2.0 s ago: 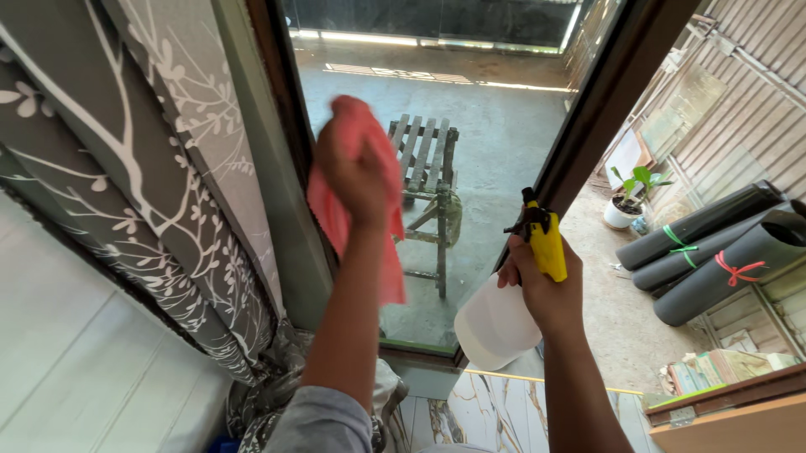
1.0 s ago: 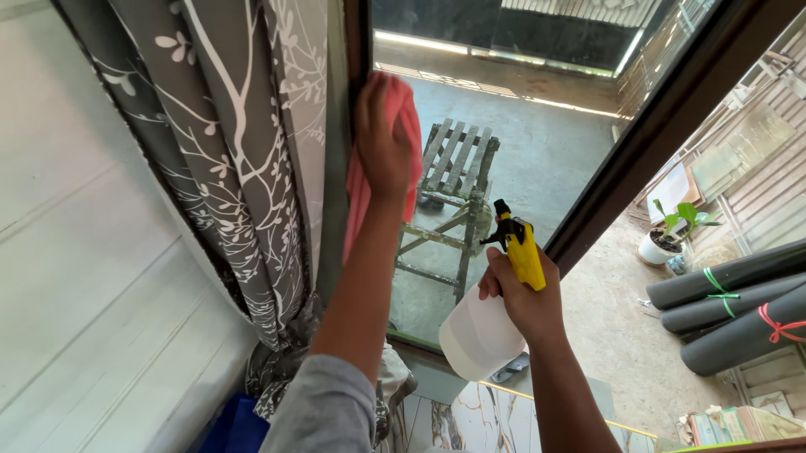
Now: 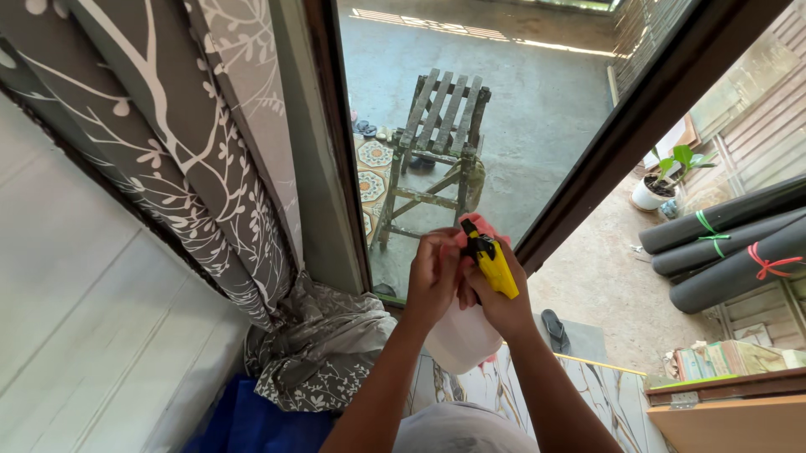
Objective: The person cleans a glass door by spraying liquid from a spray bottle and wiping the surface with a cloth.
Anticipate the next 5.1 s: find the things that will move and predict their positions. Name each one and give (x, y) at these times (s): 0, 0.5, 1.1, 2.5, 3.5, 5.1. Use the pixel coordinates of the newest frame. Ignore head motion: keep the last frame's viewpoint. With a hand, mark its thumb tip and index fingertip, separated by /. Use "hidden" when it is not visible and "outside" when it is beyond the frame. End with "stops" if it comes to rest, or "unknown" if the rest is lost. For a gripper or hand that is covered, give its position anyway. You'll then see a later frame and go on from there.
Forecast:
pink cloth: (476, 232) (484, 233) (492, 240) (492, 287) (495, 289) (505, 198)
white spray bottle with yellow trigger head: (471, 306) (489, 290) (466, 286) (437, 286) (456, 226) (418, 263)
left hand: (452, 249)/(454, 244) (499, 317)/(476, 269) (478, 285)/(464, 254) (449, 254)/(455, 227) (467, 187)/(472, 157) (423, 235)/(427, 203)
right hand: (473, 274)/(470, 242) (482, 254)/(500, 235) (457, 303)/(460, 261) (517, 239)/(520, 218) (519, 236)/(522, 223) (501, 138)/(505, 129)

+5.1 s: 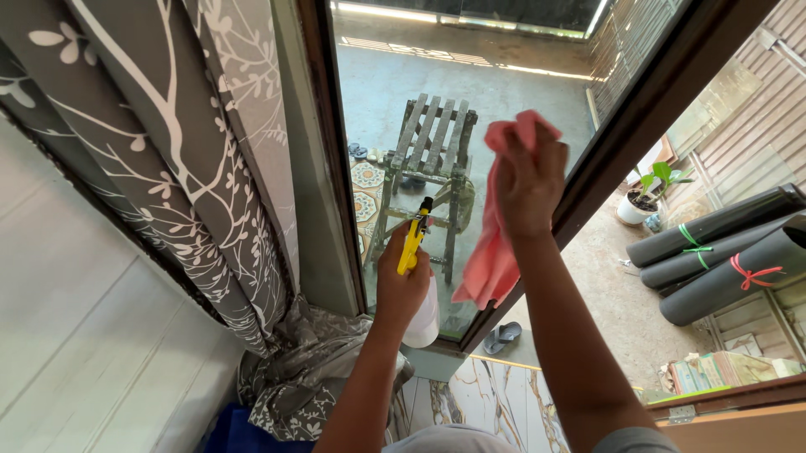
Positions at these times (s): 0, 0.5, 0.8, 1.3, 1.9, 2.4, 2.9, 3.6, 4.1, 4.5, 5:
pink cloth: (500, 214) (492, 222) (488, 226) (506, 216) (466, 223) (488, 205) (476, 215) (494, 201) (517, 220) (503, 219) (483, 217)
white spray bottle with yellow trigger head: (417, 279) (421, 281) (421, 283) (422, 283) (421, 284) (429, 265) (423, 255) (432, 258) (438, 276) (434, 287) (413, 293)
left hand: (421, 251)/(424, 220) (425, 256)/(426, 225) (426, 258)/(425, 225) (427, 258)/(426, 226) (424, 261)/(424, 229) (433, 240)/(431, 207) (426, 229)/(426, 200) (433, 237)/(436, 203) (441, 253)/(443, 219) (436, 264)/(439, 230) (415, 267)/(415, 235)
right hand: (494, 156)/(498, 148) (492, 157)/(483, 143) (493, 158)/(483, 143) (515, 158)/(501, 149) (461, 160)/(457, 147) (497, 150)/(489, 134) (486, 161)/(474, 141) (505, 144)/(495, 130) (543, 158)/(543, 140) (506, 152)/(498, 134) (471, 147)/(465, 129)

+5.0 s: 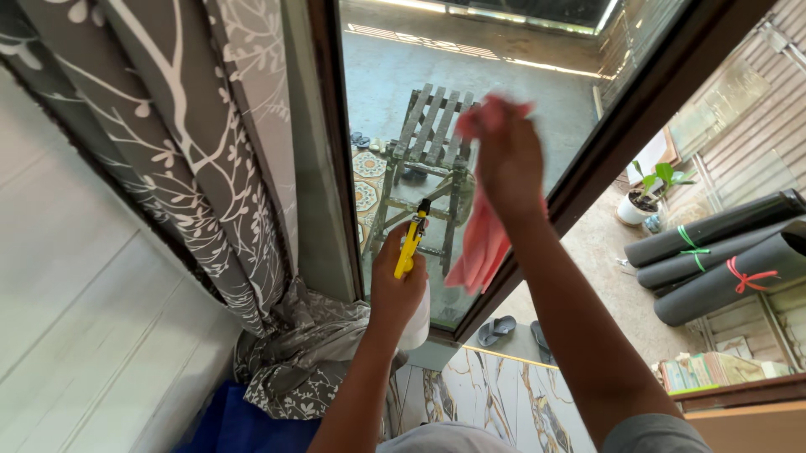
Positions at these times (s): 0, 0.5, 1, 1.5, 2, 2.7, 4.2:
pink cloth: (486, 208) (468, 219) (468, 227) (449, 222) (436, 212) (425, 201) (506, 391)
white spray bottle with yellow trigger head: (412, 279) (406, 275) (399, 261) (388, 255) (380, 258) (369, 263) (451, 372)
left hand: (415, 254)/(417, 222) (412, 250)/(412, 218) (402, 233)/(397, 200) (390, 226)/(381, 195) (380, 230)/(375, 197) (368, 233)/(356, 202) (460, 351)/(473, 316)
right hand: (479, 136)/(473, 117) (471, 155)/(460, 134) (445, 166)/(429, 141) (419, 159)/(410, 133) (409, 157)/(396, 131) (397, 136)/(383, 119) (553, 367)/(559, 344)

